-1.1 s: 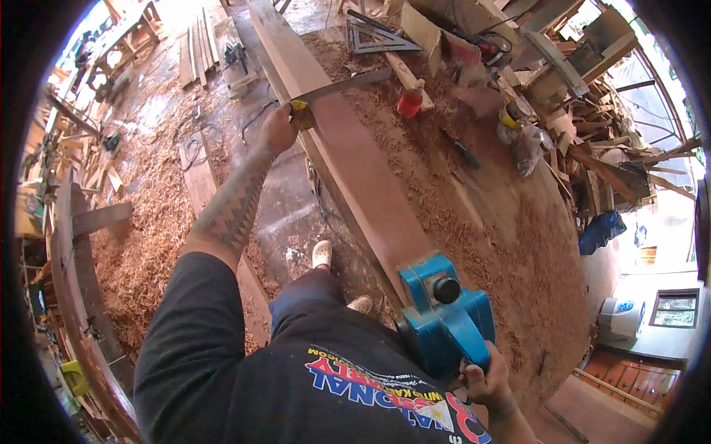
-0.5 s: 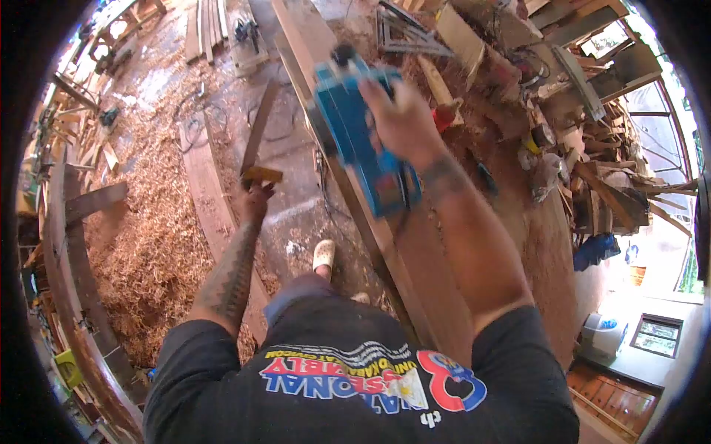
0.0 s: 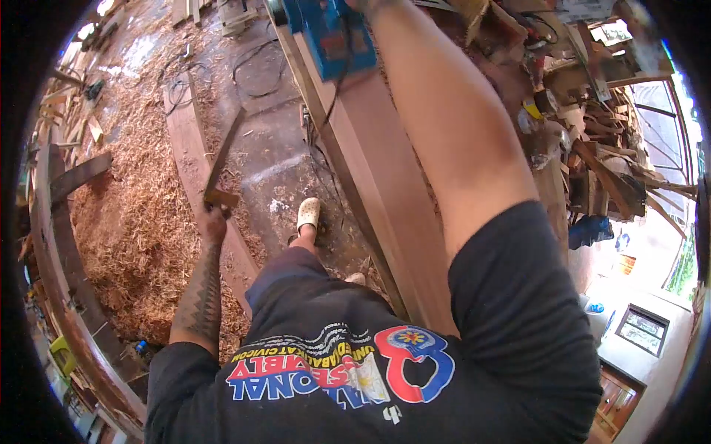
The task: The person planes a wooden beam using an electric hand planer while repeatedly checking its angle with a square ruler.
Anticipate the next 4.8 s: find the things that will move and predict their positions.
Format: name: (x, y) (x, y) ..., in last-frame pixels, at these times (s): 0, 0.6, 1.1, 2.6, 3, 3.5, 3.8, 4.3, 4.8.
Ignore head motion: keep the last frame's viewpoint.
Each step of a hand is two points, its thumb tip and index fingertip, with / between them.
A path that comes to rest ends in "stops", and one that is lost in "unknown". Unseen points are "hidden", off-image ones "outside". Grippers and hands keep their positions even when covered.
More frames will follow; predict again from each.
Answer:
blue electric hand planer: (433, 242) (477, 376) (479, 381) (437, 216) (489, 362) (485, 359) (477, 353) stops
try square with yellow handle: (289, 100) (394, 133) (389, 128) (247, 98) (387, 119) stops

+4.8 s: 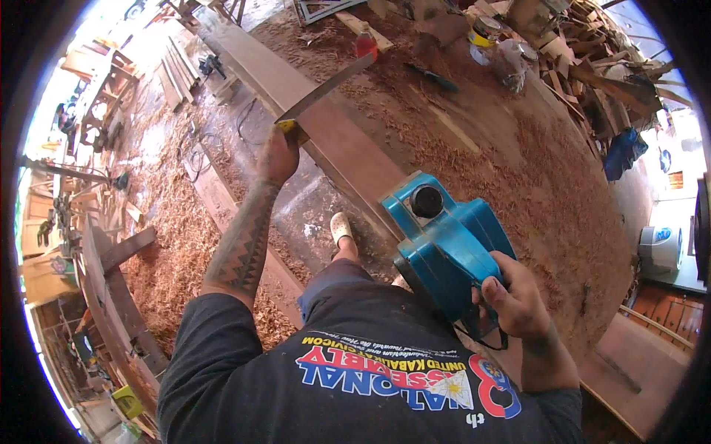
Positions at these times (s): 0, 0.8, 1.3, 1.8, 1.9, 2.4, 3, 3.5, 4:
blue electric hand planer: (448, 250) (277, 71) (334, 143) (263, 62) (247, 49) (275, 72) (439, 413) (360, 437) (301, 430)
try square with yellow handle: (314, 94) (249, 207) (297, 234) (293, 230) (291, 234) (274, 236) hidden hidden hidden
left hand: (293, 132)/(288, 127) (261, 225)/(261, 225) (291, 250)/(287, 247) (285, 247)/(284, 244) (283, 253)/(281, 250) (267, 243)/(265, 242) (311, 230)/(311, 222) (380, 284)/(387, 267) (415, 324)/(422, 315)
right hand: (481, 280)/(475, 279) (246, 30)/(266, 52) (345, 125)/(356, 140) (237, 27)/(250, 39) (221, 18)/(234, 27) (280, 58)/(294, 46) (448, 434)/(474, 421) (363, 442)/(366, 443) (311, 434)/(307, 432)

